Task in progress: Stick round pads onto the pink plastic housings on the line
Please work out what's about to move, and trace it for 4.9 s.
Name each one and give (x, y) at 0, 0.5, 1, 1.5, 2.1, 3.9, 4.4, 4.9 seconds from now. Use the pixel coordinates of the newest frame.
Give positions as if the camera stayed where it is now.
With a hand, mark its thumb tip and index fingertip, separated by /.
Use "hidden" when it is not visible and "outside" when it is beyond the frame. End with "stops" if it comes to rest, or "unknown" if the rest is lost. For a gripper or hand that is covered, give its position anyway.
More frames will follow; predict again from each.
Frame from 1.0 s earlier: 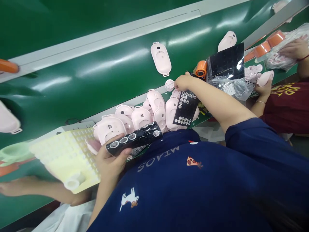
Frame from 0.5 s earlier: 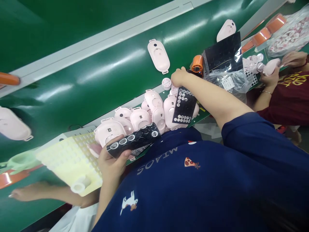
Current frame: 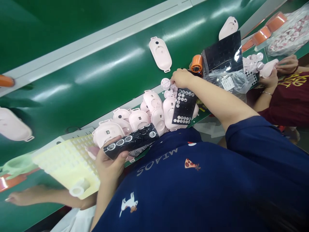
black sheet of round pads: (131, 142) (135, 140) (134, 140) (133, 137) (132, 132) (153, 144) (142, 124) (142, 124)
pink plastic housing: (14, 126) (14, 126) (14, 126) (14, 126) (14, 126) (14, 126) (14, 126) outside
right hand: (175, 83)/(173, 84) (172, 84)/(171, 81) (168, 88)/(164, 74) (173, 87)/(175, 82) (130, 141)/(118, 126) (179, 131)/(179, 130) (149, 144)/(147, 148) (143, 126)/(141, 129)

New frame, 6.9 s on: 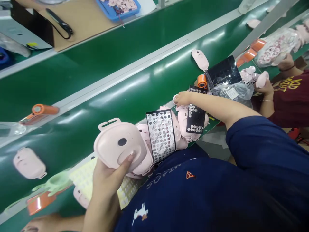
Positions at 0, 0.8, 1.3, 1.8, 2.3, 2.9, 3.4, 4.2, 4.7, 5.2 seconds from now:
pink plastic housing: hidden (138, 145) (154, 140) (151, 136) (150, 138) (145, 135) (145, 136) (123, 105) (128, 100) (128, 100)
pink plastic housing: (29, 164) (29, 164) (29, 164) (29, 164) (29, 164) (29, 164) (29, 164) (29, 164) (55, 135) (81, 107)
round pink cap: hidden (176, 98) (155, 139) (152, 137) (150, 138) (149, 137) (148, 137) (123, 107) (127, 101) (127, 101)
right hand: (182, 107)/(179, 109) (180, 100)/(182, 101) (177, 141)/(159, 149) (166, 158)/(153, 148) (171, 153)/(148, 153) (152, 160)/(141, 154) (148, 157)/(137, 156) (176, 147)/(174, 149) (209, 159)/(205, 157) (171, 116)/(172, 106)

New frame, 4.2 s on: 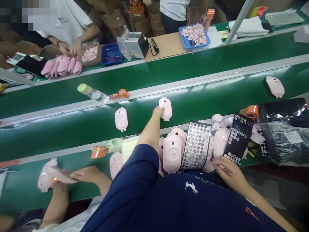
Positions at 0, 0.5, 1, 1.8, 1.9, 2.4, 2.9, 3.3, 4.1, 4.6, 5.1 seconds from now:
black sheet of round pads: (196, 146) (196, 146) (197, 146) outside (299, 159) outside (302, 187) outside (251, 141) (298, 144) (298, 144)
pink plastic housing: (166, 108) (171, 105) stops
pink plastic housing: (121, 119) (140, 111) (159, 103) (200, 149) (196, 149) (298, 187) (298, 187) (298, 187) (196, 148) (241, 160) (245, 159)
right hand: (215, 166)/(211, 166) (240, 200)/(234, 196) (211, 134)/(213, 125) outside outside outside outside outside (241, 152)/(241, 151) (274, 168)/(259, 159) (281, 166)/(265, 158)

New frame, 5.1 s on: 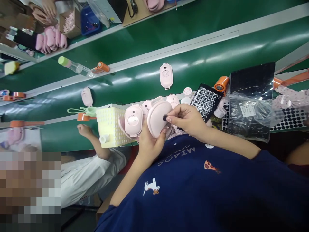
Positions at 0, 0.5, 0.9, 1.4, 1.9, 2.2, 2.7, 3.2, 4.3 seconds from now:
pink plastic housing: (160, 119) (160, 119) (163, 124) (150, 131) (146, 133) (148, 132) (154, 130) (157, 129) (164, 130)
round pink cap: hidden hidden hidden hidden hidden hidden (183, 90) (157, 129) (165, 129)
left hand: (164, 129)/(153, 115) (166, 130)/(152, 115) (168, 134)/(155, 117) (151, 132)/(143, 123) (147, 135)/(139, 128) (149, 134)/(142, 126) (153, 130)/(148, 122) (149, 129)/(150, 117) (166, 132)/(156, 116)
right hand: (163, 121)/(169, 118) (163, 122)/(172, 118) (162, 121)/(164, 113) (191, 96)/(189, 99) (184, 97)/(185, 100) (188, 100)/(189, 100) (181, 94)/(181, 95) (175, 136)/(160, 137) (185, 140)/(167, 134)

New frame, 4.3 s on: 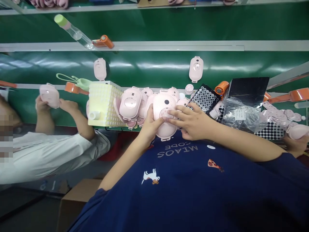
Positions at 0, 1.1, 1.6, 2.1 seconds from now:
round pink cap: (165, 115) (171, 118) (171, 117) (166, 118)
right hand: (182, 129)/(167, 120) (178, 120)/(175, 122) (174, 118)/(179, 97) (173, 119)/(170, 113)

